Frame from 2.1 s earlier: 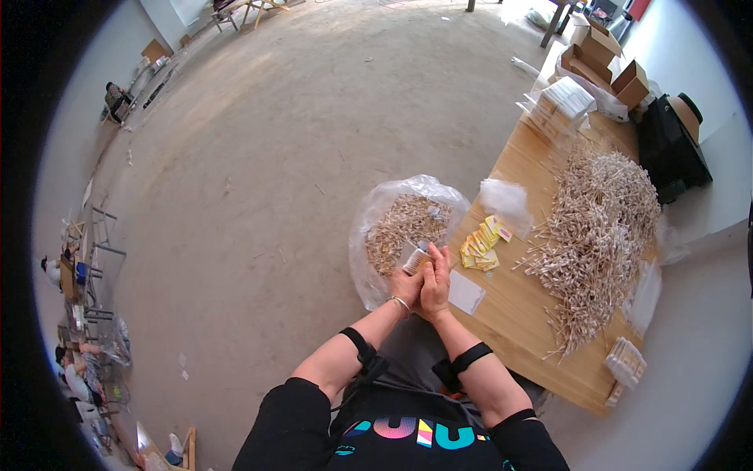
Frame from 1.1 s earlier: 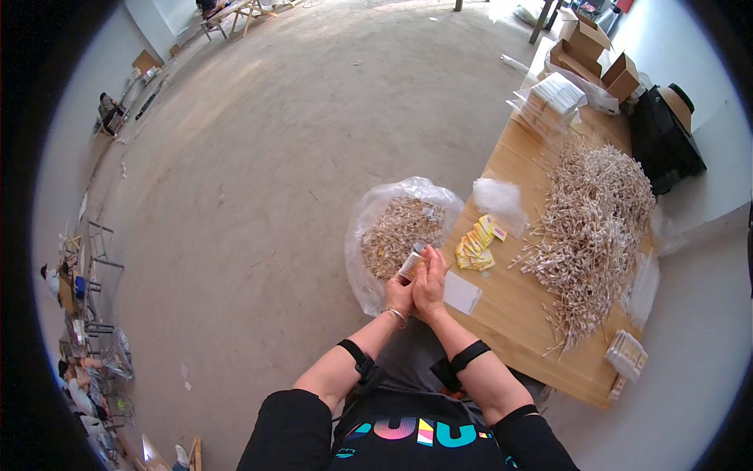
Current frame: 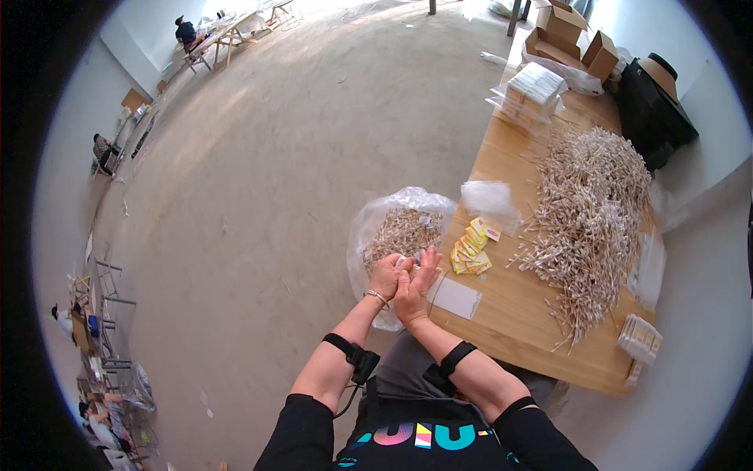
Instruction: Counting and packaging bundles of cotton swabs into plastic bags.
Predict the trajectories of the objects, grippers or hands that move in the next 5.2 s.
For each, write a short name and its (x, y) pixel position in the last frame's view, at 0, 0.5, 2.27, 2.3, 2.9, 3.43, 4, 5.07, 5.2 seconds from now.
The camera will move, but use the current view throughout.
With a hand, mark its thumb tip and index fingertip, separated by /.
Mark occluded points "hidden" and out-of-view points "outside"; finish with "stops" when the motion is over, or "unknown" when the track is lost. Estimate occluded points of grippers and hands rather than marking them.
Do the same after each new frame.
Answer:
small plastic bag filled with cotton swabs: (406, 264) (404, 273) (509, 332) (509, 332) (498, 337) (505, 340) (506, 338) (511, 332) (513, 334)
left hand: (413, 259)/(404, 270) (401, 261)/(403, 265) (511, 345)/(515, 338) (512, 345)/(516, 337) (502, 352)/(503, 344) (501, 355)/(506, 347) (504, 352)/(512, 343) (507, 350)/(514, 342) (511, 351)/(517, 343)
right hand: (403, 273)/(422, 252) (439, 258)/(423, 248) (520, 343)/(529, 342) (521, 343)/(530, 342) (528, 350)/(537, 342) (530, 332)/(529, 336) (531, 339)/(529, 337) (533, 338)/(532, 335) (529, 344)/(526, 336)

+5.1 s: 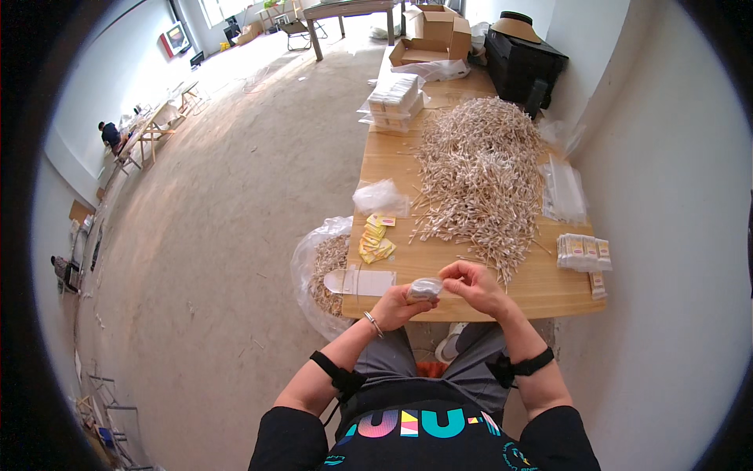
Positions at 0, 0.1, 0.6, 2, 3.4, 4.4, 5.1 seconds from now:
left hand: (431, 307)/(436, 298) (435, 306)/(440, 298) (432, 291)/(432, 288) stops
right hand: (443, 284)/(443, 283) (440, 290)/(437, 286) (443, 291)/(443, 291) (451, 297)/(448, 290) (437, 290)/(437, 289) stops

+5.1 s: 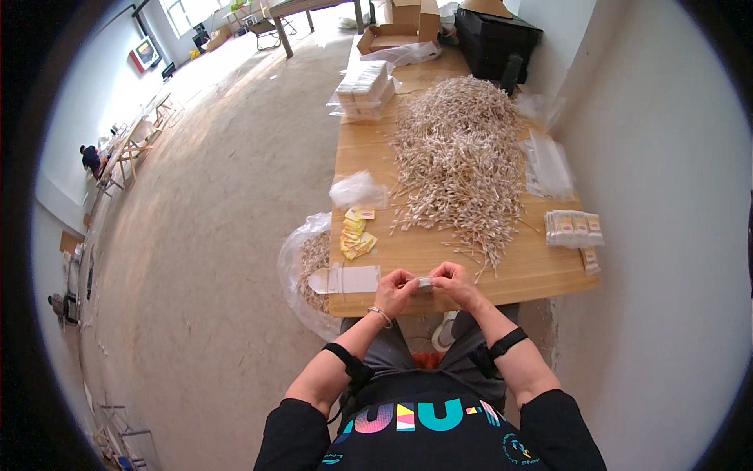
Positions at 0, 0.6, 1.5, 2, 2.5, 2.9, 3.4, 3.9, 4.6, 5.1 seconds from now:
small plastic bag filled with cotton swabs: (424, 284) (421, 282) (429, 302) (423, 302) (573, 260) (589, 264) stops
empty clear plastic bag: hidden hidden hidden hidden hidden hidden hidden hidden (393, 190) (381, 253)
left hand: (417, 282)/(415, 281) (417, 275)/(415, 278) (444, 311)/(445, 297) (437, 313)/(438, 296) (399, 327)/(390, 277) unknown
right hand: (431, 280)/(431, 278) (425, 276)/(426, 275) (423, 278)/(419, 283) (420, 289)/(416, 297) (574, 274)/(573, 274) (592, 274)/(590, 275) (587, 264)/(584, 273) (390, 218)/(387, 200) (403, 203)/(398, 207) (398, 270)/(396, 272)

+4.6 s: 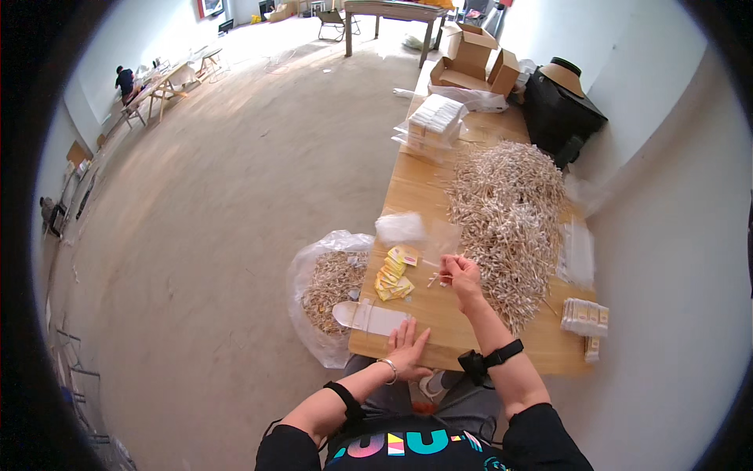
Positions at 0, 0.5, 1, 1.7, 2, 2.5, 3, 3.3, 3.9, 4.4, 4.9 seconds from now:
empty clear plastic bag: (441, 241) (425, 310) (425, 315) (419, 334) (398, 315) (353, 302) (314, 297) (319, 304) (331, 311) (335, 314) (354, 309)
left hand: (428, 374)/(426, 330) (410, 315)/(410, 316) (407, 320)/(401, 315) (408, 323)/(403, 320) (387, 312)/(380, 301) (365, 311)/(352, 295) (321, 305)/(324, 306) (330, 313)/(329, 313) (350, 321)/(344, 318) (343, 324)/(315, 317) (359, 315)/(346, 292)
right hand: (448, 258)/(441, 260) (427, 322)/(423, 322) (424, 322)/(422, 325) (417, 330)/(424, 329) (404, 326)/(409, 325) (372, 323)/(376, 324) (339, 301)/(341, 299) (348, 305)/(348, 303) (354, 300)/(355, 301) (365, 301)/(360, 296) (505, 328)/(523, 320)

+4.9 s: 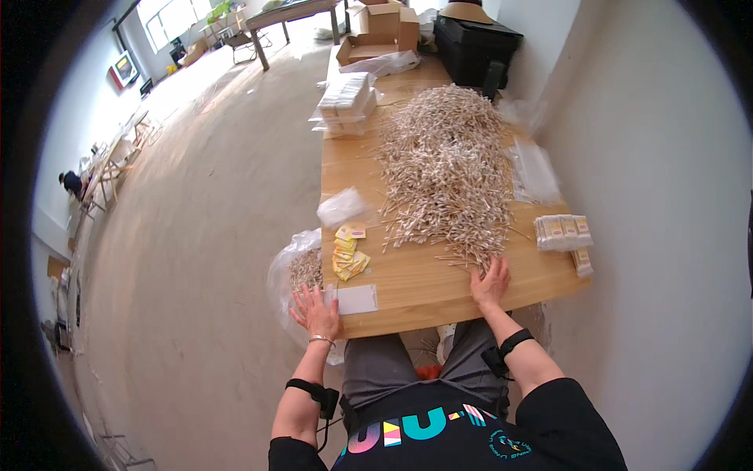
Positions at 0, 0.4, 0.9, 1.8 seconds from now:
left hand: (334, 304)/(315, 287) (399, 317)/(391, 286) (398, 295)/(385, 264) (390, 294)/(388, 283)
right hand: (480, 270)/(496, 257) (422, 291)/(423, 272) (457, 267)/(462, 247) (424, 271)/(421, 254)

